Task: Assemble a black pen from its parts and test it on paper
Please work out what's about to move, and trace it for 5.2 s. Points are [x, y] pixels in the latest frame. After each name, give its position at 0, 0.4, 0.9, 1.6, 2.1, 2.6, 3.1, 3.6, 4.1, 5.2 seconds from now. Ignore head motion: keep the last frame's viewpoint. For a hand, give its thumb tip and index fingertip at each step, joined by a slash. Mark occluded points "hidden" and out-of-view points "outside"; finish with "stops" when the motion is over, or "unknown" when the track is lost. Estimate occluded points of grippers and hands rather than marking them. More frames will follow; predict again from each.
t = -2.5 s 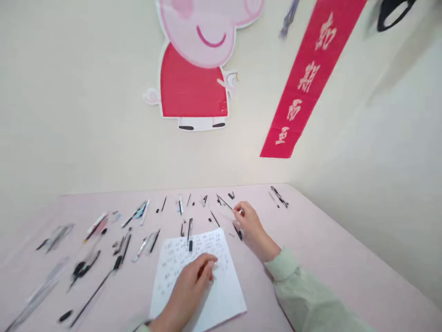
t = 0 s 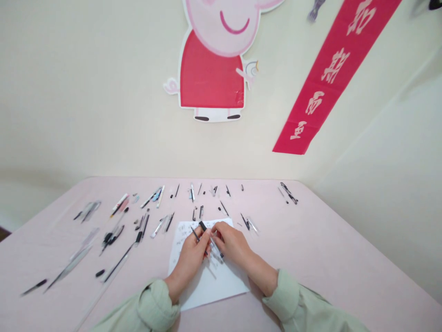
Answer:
clear pen barrel with black grip: [213, 242] [212, 238] [221, 237] [222, 239] [222, 239] [222, 239] [222, 239] [222, 239] [222, 239] [222, 232]
black ink refill: [202, 249] [202, 248] [200, 241] [222, 216] [219, 218] [221, 224] [221, 225] [221, 226] [213, 227] [183, 208]
small pen tip cone: hidden hidden hidden hidden hidden [204, 225] [203, 227] [206, 229] [201, 224] [171, 204]
left hand: [212, 229]/[210, 239] [211, 228]/[211, 238] [200, 226]/[211, 233] [211, 241]/[217, 239] [208, 243]/[213, 247] [204, 231]/[204, 231] [204, 229]/[204, 226] [206, 233]/[208, 231] [206, 225]/[206, 225] [181, 206]/[181, 210]
right hand: [217, 236]/[214, 235] [216, 248]/[217, 249] [220, 241]/[222, 244] [230, 230]/[226, 227] [228, 230]/[225, 230] [235, 225]/[230, 226] [236, 226]/[231, 226] [235, 227]/[230, 228] [226, 233]/[221, 233] [225, 234]/[225, 236]

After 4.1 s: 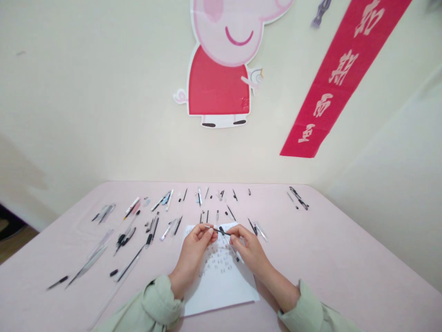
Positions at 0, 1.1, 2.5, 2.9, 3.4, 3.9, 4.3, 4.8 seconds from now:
clear pen barrel with black grip: [229, 243] [229, 236] [224, 239] [224, 236] [221, 233] stops
black ink refill: [220, 231] [190, 212] [207, 224] [220, 233] hidden hidden hidden hidden
small pen tip cone: [208, 228] [179, 207] [196, 214] [206, 221] [204, 221] stops
left hand: [213, 229]/[213, 229] [189, 209]/[188, 213] [205, 219]/[205, 223] [210, 222]/[211, 221] [206, 222]/[209, 222] [205, 221]/[208, 220] stops

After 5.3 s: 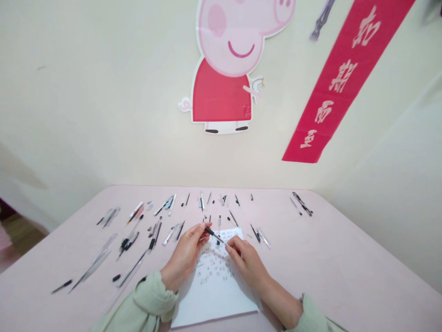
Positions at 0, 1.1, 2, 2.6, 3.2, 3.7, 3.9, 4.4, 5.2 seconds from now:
clear pen barrel with black grip: [221, 240] [225, 253] [214, 239] [215, 239] [217, 240] [234, 243] [256, 232] [259, 247] [272, 256]
small pen tip cone: [204, 226] [208, 235] [194, 237] [194, 237] [196, 238] [212, 242] [235, 226] [239, 239] [248, 251]
pen cap with black clip: [251, 196] [251, 195] [251, 227] [235, 242] [236, 242] [257, 242] [279, 238] [278, 256] [294, 261]
left hand: [207, 225]/[211, 225] [228, 246]/[228, 250] [213, 239]/[216, 238] [214, 238]/[217, 239] [217, 239]/[220, 240] [230, 250]/[230, 246] [242, 279]/[245, 277] [242, 314]/[251, 294] [239, 316]/[248, 300]
right hand: [228, 248]/[230, 256] [251, 201]/[248, 199] [243, 232]/[240, 236] [234, 245]/[234, 242] [233, 243]/[235, 242] [236, 237]/[239, 242] [258, 228]/[251, 229] [254, 244]/[247, 241] [252, 250]/[255, 253]

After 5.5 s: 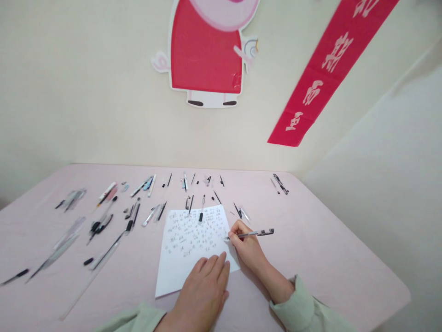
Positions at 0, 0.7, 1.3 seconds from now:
pen cap with black clip: [267, 231] [265, 240] [264, 239]

